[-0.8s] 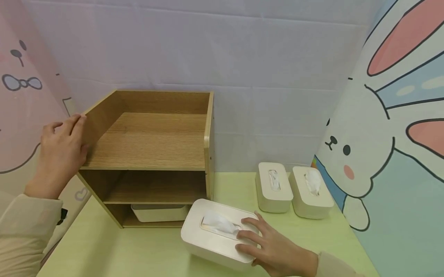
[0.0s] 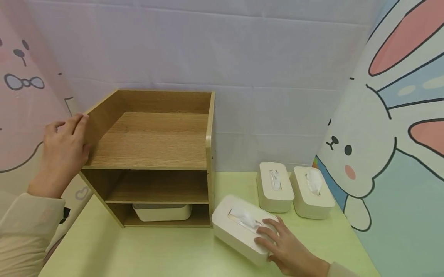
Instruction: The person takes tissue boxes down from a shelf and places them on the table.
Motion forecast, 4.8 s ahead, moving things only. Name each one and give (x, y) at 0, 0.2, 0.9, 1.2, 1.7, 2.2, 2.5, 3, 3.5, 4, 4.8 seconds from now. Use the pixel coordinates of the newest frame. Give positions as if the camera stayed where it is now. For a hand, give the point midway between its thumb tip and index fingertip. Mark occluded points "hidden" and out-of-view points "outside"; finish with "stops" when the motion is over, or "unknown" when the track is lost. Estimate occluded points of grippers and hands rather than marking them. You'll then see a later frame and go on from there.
white tissue box: (246, 229) (247, 223) (244, 208) (243, 204) (241, 195) (240, 186) stops
right hand: (260, 250) (259, 242) (248, 226) (243, 222) (235, 211) (232, 197) (230, 195) (232, 195) (230, 196) (222, 211) (199, 240)

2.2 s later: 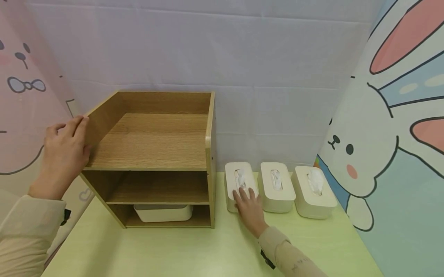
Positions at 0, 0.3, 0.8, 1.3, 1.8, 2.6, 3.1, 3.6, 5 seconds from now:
right hand: (233, 198) (231, 195) (233, 195) (231, 196) (223, 212) (200, 241) (183, 232) (174, 218) (174, 214)

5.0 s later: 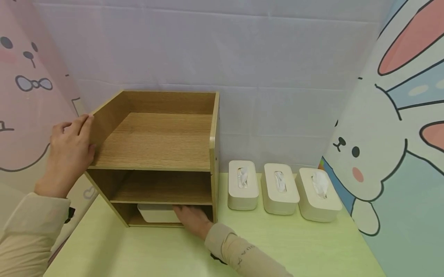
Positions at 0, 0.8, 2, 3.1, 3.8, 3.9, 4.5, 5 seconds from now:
white tissue box: (165, 213) (167, 218) (173, 231) (199, 255) (232, 255) (236, 254) (254, 241) (259, 229)
right hand: (177, 214) (180, 218) (192, 237) (212, 273) (244, 270) (249, 267) (267, 255) (274, 242)

